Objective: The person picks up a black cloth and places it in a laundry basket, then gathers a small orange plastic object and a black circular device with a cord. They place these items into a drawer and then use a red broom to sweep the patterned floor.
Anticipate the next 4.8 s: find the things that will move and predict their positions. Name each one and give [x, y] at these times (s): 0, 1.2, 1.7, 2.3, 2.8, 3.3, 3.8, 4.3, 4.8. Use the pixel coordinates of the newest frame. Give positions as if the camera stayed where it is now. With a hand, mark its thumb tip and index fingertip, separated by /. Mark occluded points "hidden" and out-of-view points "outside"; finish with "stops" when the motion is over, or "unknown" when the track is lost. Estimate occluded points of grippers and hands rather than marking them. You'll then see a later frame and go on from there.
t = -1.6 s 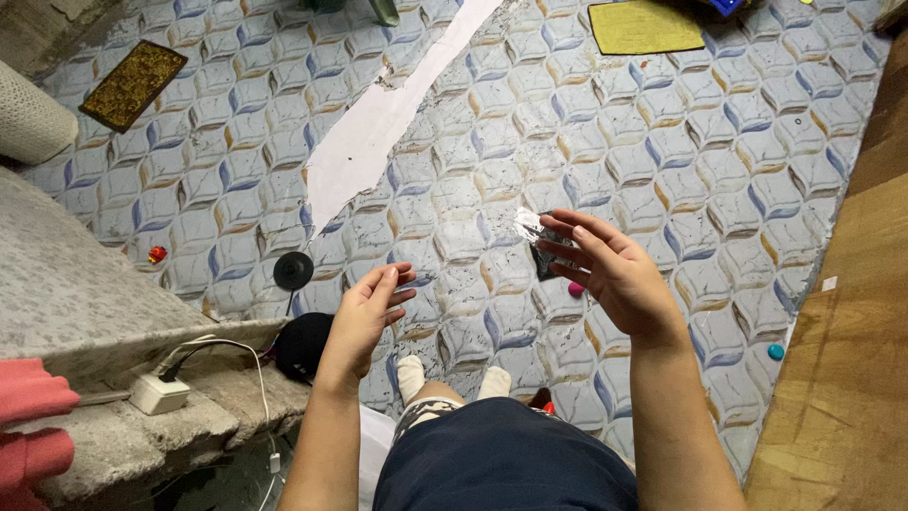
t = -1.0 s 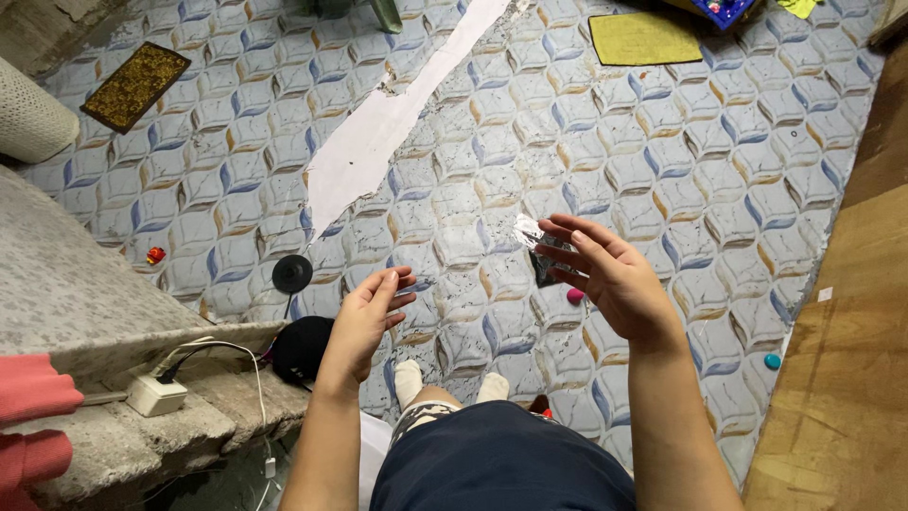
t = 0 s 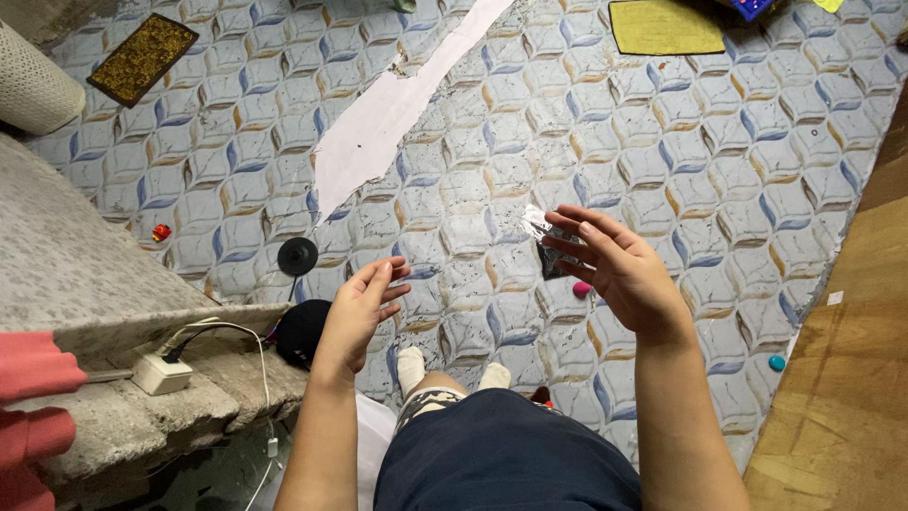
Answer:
black cloth bundle: [301, 334] [301, 334] [301, 334] [301, 334] [301, 334] [322, 333] [321, 321] [317, 275] [248, 196]
left hand: [385, 266]/[403, 263] [281, 165]/[309, 173] [114, 167]/[149, 172] [165, 245]/[182, 248] [296, 324]/[297, 333] [287, 358]/[303, 365] [289, 349]/[310, 339] [280, 303]/[315, 307] [187, 231]/[240, 230]
right hand: [588, 227]/[562, 211] [465, 154]/[457, 142] [274, 66]/[265, 65] [203, 116]/[201, 125] [292, 270]/[295, 276] [309, 307]/[318, 303] [300, 301]/[318, 315] [304, 242]/[313, 263] [239, 145]/[245, 180]

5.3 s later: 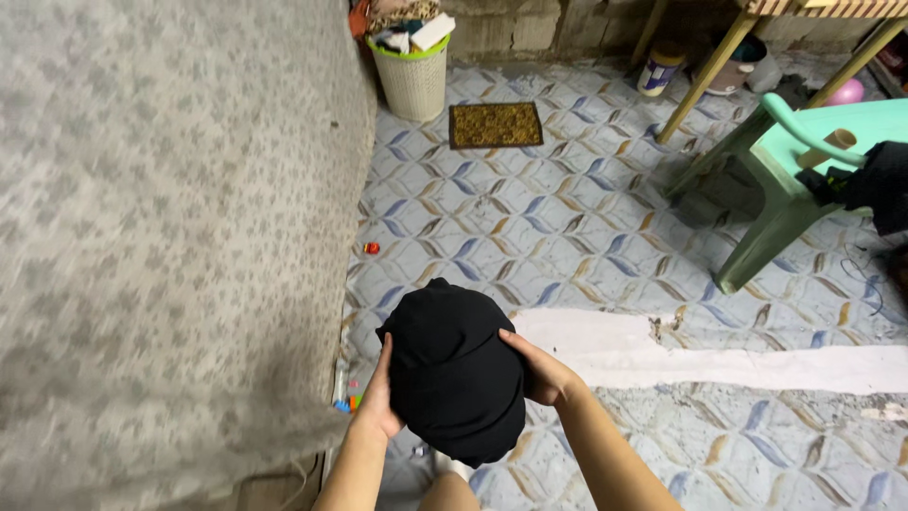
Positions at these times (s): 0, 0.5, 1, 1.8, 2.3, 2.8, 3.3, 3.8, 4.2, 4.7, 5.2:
black cloth bundle: [453, 372] [443, 199] [465, 70] outside outside outside [404, 17] [410, 39] [405, 8] stops
left hand: [384, 337]/[426, 342] [388, 161]/[421, 181] [413, 46]/[441, 70] outside outside outside/[397, 20] [406, 3]/[392, 21] [413, 26]/[398, 45] [403, 21]/[391, 31] [390, 27]/[387, 37] [380, 54]/[376, 67]
right hand: [504, 331]/[485, 340] [483, 178]/[474, 194] [493, 45]/[483, 75] outside outside outside [416, 24]/[423, 22] [424, 45]/[430, 41] [418, 17]/[429, 8] [405, 4]/[403, 13] [370, 24]/[370, 37]

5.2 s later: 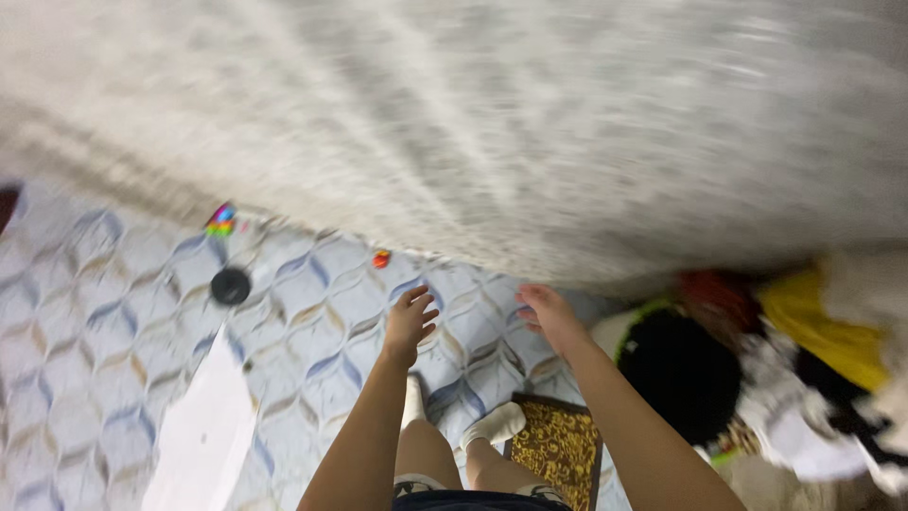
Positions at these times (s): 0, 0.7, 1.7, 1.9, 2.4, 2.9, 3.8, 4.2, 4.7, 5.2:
small red toy car: [382, 258] [382, 258] [388, 266] [385, 268] [281, 285] [129, 313] [38, 261] [63, 264] [179, 275] [218, 271]
left hand: [428, 299]/[427, 289] [254, 313]/[262, 306] [347, 279]/[349, 276] [347, 280]/[349, 278] [262, 280]/[278, 281] [115, 307]/[131, 300] [17, 263]/[38, 258] [42, 261]/[62, 260] [165, 271]/[173, 271] [209, 260]/[217, 262]
right hand: [524, 291]/[522, 289] [349, 270]/[351, 271] [390, 276]/[389, 253] [386, 279]/[389, 260] [288, 290]/[285, 280] [132, 316]/[123, 294] [123, 224]/[126, 221] [164, 228]/[167, 222] [225, 240]/[228, 231] [238, 243]/[226, 229]

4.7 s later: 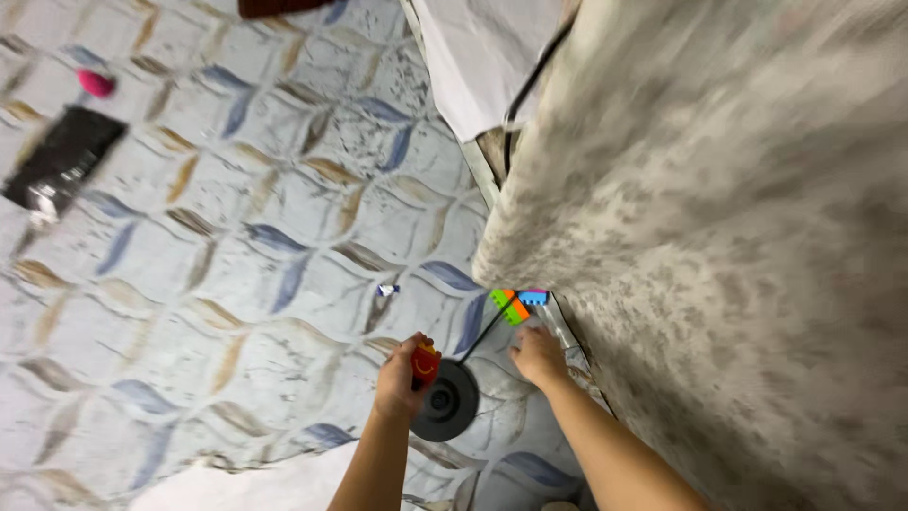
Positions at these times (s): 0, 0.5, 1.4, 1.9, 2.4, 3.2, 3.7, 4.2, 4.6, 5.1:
small red toy car: [424, 363] [447, 352] [459, 343] [460, 342] [445, 338] hidden hidden [432, 318] [442, 265] [476, 135]
orange and green toy block: [511, 305] [503, 299] [470, 323] [469, 322] [452, 319] [430, 325] [428, 333] [427, 299] [438, 241] [488, 86]
blue and purple toy block: [533, 297] [533, 297] [533, 297] [529, 301] [524, 304] [468, 327] [446, 322] [447, 294] [472, 246] hidden
left hand: [414, 335]/[420, 337] [451, 327]/[454, 333] [463, 307]/[473, 325] [460, 304]/[475, 308] [441, 299]/[457, 310] [419, 307]/[446, 305] [415, 314]/[437, 317] [403, 287]/[437, 283] [398, 234]/[452, 224] [472, 50]/[497, 72]
right hand: [509, 349]/[521, 334] [503, 342]/[508, 307] [473, 336]/[471, 330] [491, 278]/[493, 292] [534, 318]/[535, 290] [473, 318]/[474, 317] [454, 309]/[454, 310] [485, 172]/[539, 109] [554, 207]/[589, 170] [699, 82]/[730, 57]

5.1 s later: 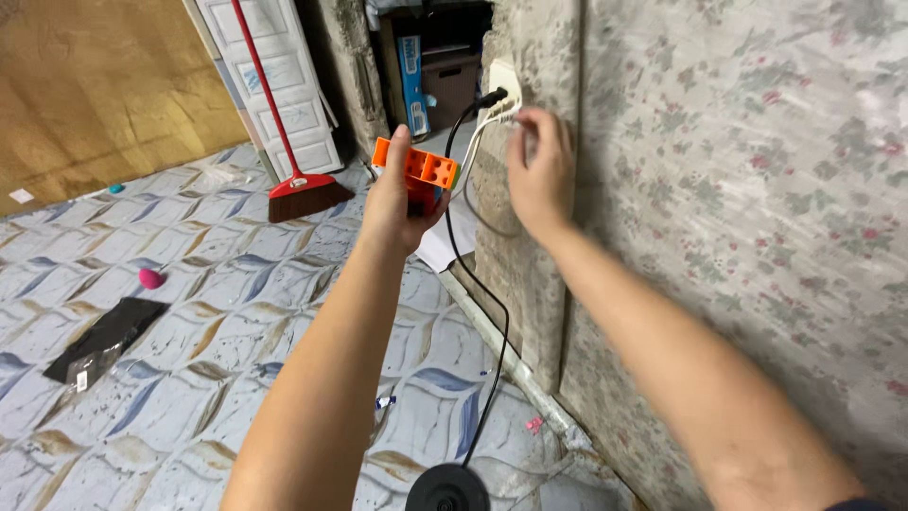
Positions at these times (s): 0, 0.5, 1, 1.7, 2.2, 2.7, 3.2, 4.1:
small red toy car: [420, 200] [429, 199] [417, 225] [359, 322] [384, 328] [405, 353] [426, 290] [430, 312]
orange and green toy block: [417, 165] [430, 166] [418, 195] [356, 295] [384, 302] [403, 329] [424, 265] [428, 289]
left hand: [396, 133]/[420, 157] [416, 135]/[424, 164] [403, 168]/[413, 194] [341, 273]/[353, 297] [372, 280]/[383, 303] [386, 310]/[398, 329] [398, 247]/[424, 257] [400, 272]/[432, 284]
right hand: [514, 135]/[519, 120] [481, 105]/[476, 108] [466, 92]/[466, 95] unknown

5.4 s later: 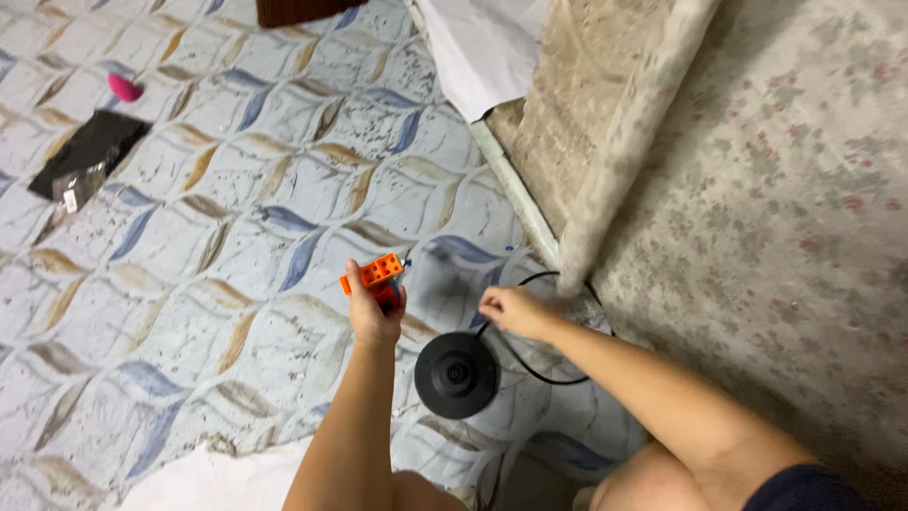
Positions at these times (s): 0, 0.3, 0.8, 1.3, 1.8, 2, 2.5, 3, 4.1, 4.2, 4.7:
small red toy car: [384, 295] [386, 328] [397, 329] [382, 308] [166, 347] outside hidden hidden hidden outside outside
orange and green toy block: [373, 273] [389, 300] [407, 305] [379, 284] [159, 278] outside hidden hidden hidden outside outside
black round kettle base with cord: [457, 375] [458, 374] [454, 376] [460, 370] [356, 257] outside hidden hidden outside outside hidden
left hand: [347, 267]/[368, 272] [378, 280]/[374, 305] [402, 282]/[401, 301] [362, 268]/[376, 286] [87, 233]/[170, 275] outside unknown
right hand: [483, 312]/[484, 310] [473, 352]/[465, 331] [463, 391]/[454, 325] [475, 375]/[463, 335] [386, 293]/[392, 222] [20, 186]/[109, 32] unknown

